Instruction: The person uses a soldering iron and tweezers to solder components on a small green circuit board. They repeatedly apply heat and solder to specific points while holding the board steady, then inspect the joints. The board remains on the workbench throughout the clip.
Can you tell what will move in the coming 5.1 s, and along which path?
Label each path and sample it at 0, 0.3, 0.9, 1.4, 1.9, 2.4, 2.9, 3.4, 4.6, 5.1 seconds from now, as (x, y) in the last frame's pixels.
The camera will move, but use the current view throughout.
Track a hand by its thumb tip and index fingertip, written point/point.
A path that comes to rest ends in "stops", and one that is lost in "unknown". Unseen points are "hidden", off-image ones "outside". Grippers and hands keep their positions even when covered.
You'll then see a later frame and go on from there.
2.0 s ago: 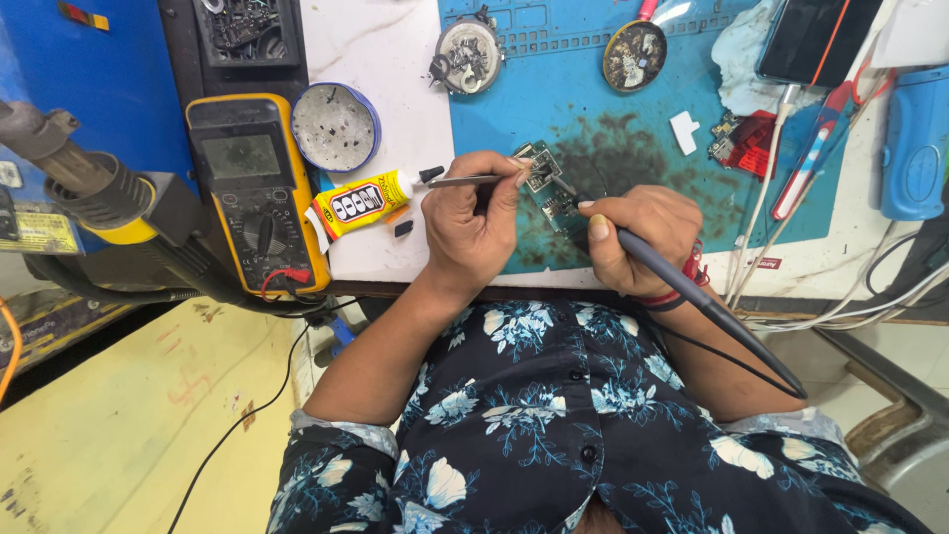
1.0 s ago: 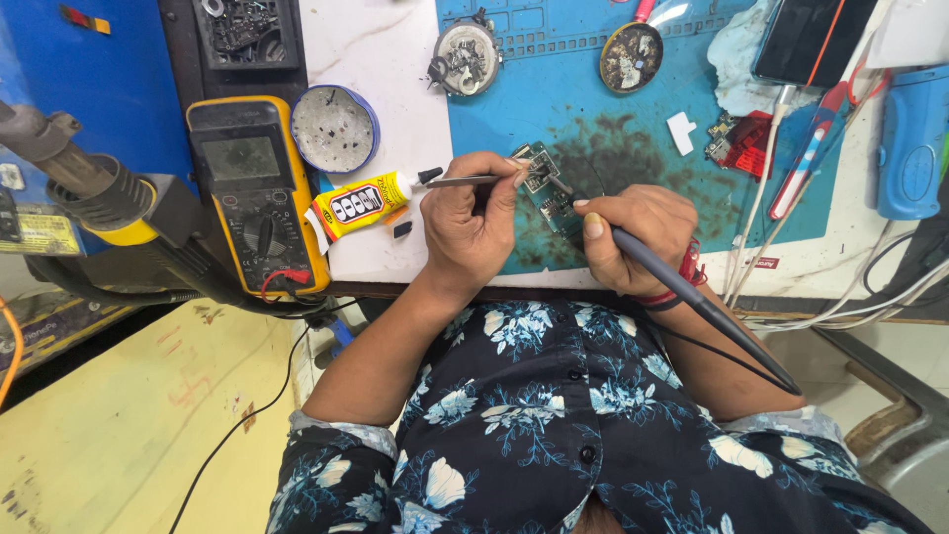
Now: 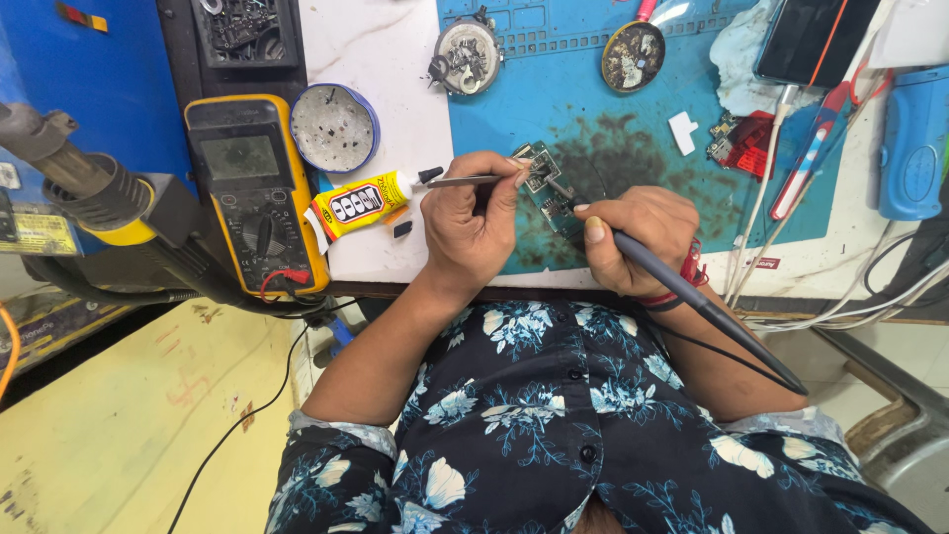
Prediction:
soldering iron: (638, 252) (636, 254) (635, 254) (632, 254) (631, 254) (644, 251) (613, 193) (716, 174) (639, 215) (642, 219)
metal tweezers: (469, 179) (468, 180) (468, 180) (468, 180) (467, 179) (468, 174) (451, 151) (452, 196) (460, 157) (468, 172)
small green circuit board: (549, 190) (547, 190) (547, 191) (548, 190) (547, 190) (547, 187) (544, 169) (544, 169) (555, 164) (558, 169)
left hand: (520, 172)/(512, 165) (518, 173)/(510, 166) (518, 173)/(510, 166) (519, 174)/(509, 165) (518, 173)/(510, 166) (517, 169)/(506, 161) (498, 143)/(485, 137) (484, 190)/(475, 177) (510, 150)/(506, 144) (515, 164)/(512, 158)
right hand: (591, 215)/(587, 213) (590, 215)/(586, 213) (586, 217)/(585, 216) (585, 219)/(584, 215) (584, 219)/(583, 215) (597, 215)/(593, 210) (582, 156)/(589, 144) (665, 141)/(719, 91) (585, 178)/(604, 149) (602, 184)/(605, 184)

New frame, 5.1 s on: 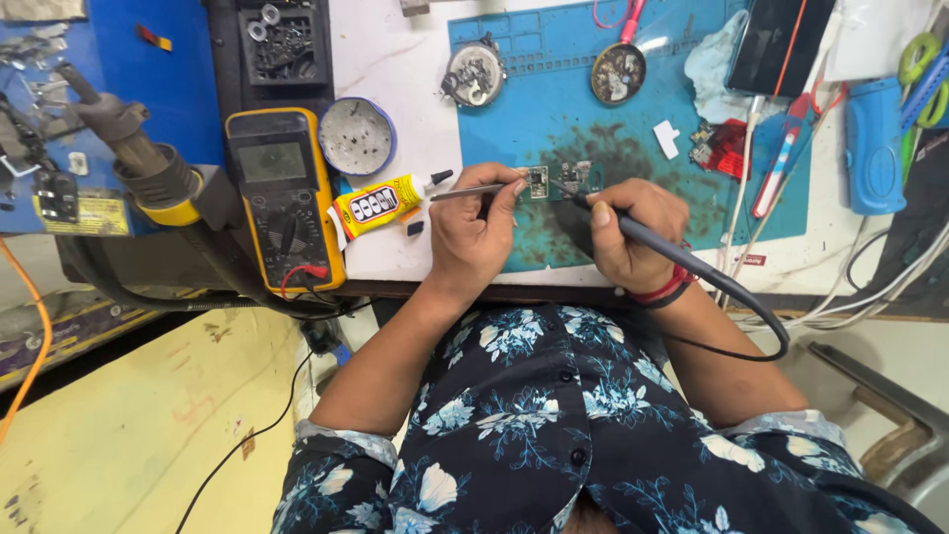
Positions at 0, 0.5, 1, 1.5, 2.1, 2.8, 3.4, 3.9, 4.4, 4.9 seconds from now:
soldering iron: (638, 231) (632, 233) (627, 234) (626, 235) (626, 238) (624, 238) (625, 241) stops
right hand: (599, 200)/(602, 200) (590, 202)/(594, 203) (586, 204)/(590, 207) (584, 206)/(590, 207) (580, 206)/(587, 205) (580, 205)/(587, 204) (580, 205)/(584, 203) (580, 212)/(585, 211) stops

